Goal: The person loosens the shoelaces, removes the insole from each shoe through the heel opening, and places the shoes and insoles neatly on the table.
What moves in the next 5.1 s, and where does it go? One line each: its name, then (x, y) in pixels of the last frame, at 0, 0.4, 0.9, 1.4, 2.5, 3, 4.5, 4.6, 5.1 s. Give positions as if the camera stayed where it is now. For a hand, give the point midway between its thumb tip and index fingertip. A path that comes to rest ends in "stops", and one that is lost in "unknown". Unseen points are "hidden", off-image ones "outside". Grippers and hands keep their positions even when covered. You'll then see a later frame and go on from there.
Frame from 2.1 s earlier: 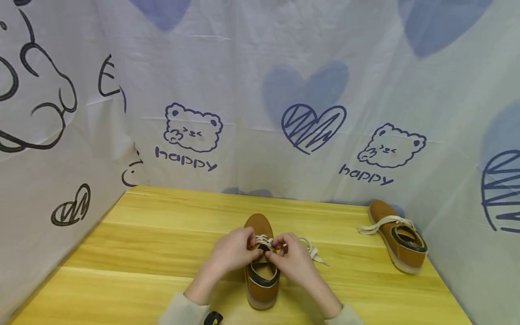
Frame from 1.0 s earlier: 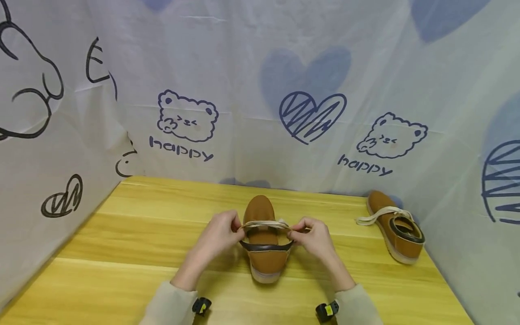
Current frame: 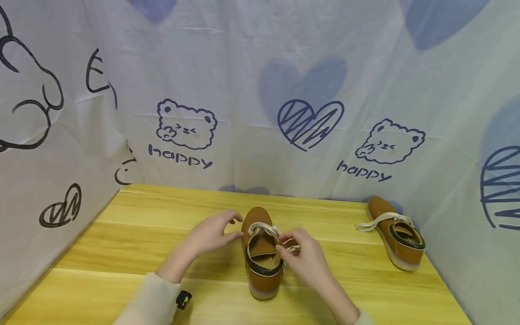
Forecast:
brown lace-up shoe: (262, 254) (261, 253) (260, 254) (253, 257) stops
left hand: (242, 225) (246, 227) (247, 235) (234, 242) (231, 246) stops
right hand: (275, 240) (269, 260) (270, 266) (281, 255) (281, 230) (267, 231) (264, 244) stops

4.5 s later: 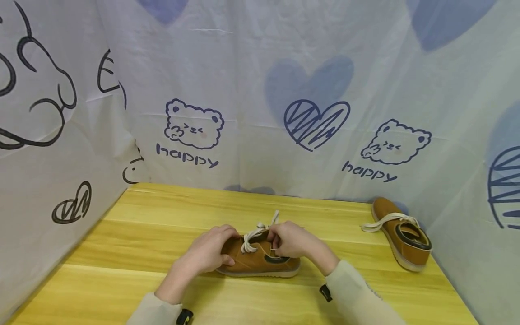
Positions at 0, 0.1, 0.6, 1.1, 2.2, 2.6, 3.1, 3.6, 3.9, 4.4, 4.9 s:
right hand: (270, 243) (270, 242) (269, 242) (270, 244) (266, 233) (267, 229) (277, 226) (283, 227) (279, 238) (280, 249) (280, 246)

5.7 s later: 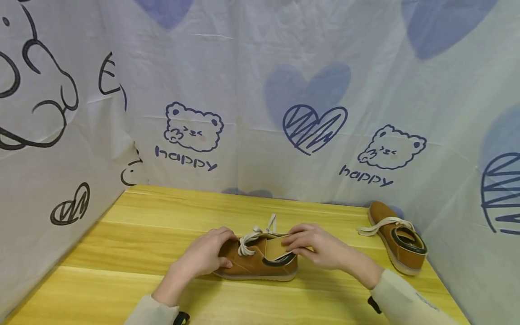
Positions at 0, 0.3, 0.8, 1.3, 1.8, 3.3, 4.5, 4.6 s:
tan insole: (275, 249) (277, 248) (282, 247) (287, 246) (293, 245) (328, 225) (347, 223) (345, 227)
right hand: (285, 246) (290, 244) (299, 243) (306, 243) (314, 243) (345, 235) (347, 230) (344, 232)

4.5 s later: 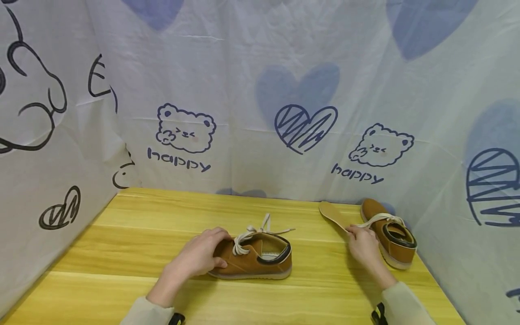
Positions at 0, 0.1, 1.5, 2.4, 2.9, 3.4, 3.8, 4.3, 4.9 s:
brown lace-up shoe: (249, 259) (250, 259) (250, 261) (249, 257) (244, 261) (226, 255) (209, 241) (201, 225) (199, 220)
left hand: (230, 247) (230, 248) (230, 247) (228, 248) (235, 263) (216, 257) (200, 242) (193, 224) (192, 218)
right hand: (340, 227) (337, 230) (287, 230) (274, 246) (265, 257) (236, 253) (217, 239) (210, 222) (209, 219)

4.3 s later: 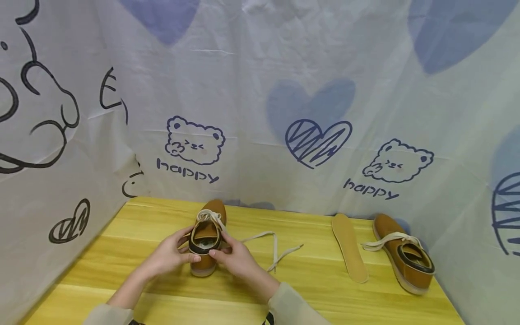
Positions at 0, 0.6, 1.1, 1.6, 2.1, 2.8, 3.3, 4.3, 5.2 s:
brown lace-up shoe: (403, 254) (403, 254) (403, 254) (403, 254) (403, 254) (401, 254) (405, 265) hidden (408, 318)
right hand: (217, 236) (216, 233) (246, 230) (314, 224) (372, 228) (393, 235) (397, 246) unknown

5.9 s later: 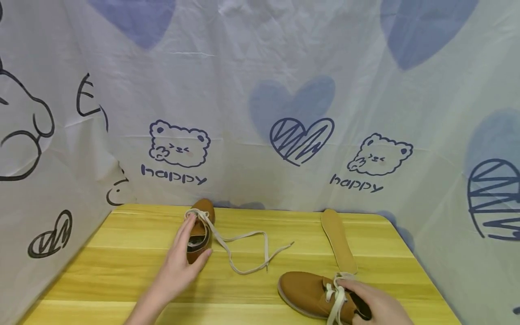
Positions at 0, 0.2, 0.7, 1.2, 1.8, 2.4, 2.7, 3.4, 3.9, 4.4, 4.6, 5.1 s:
brown lace-up shoe: (331, 301) (311, 299) (270, 295) (260, 292) stops
left hand: (206, 228) (222, 235) (248, 268) (245, 281) stops
right hand: (335, 289) (318, 289) (280, 281) (262, 278) (263, 254) (260, 261) (262, 258) (267, 245) (271, 242) (277, 237) (279, 236) (283, 233)

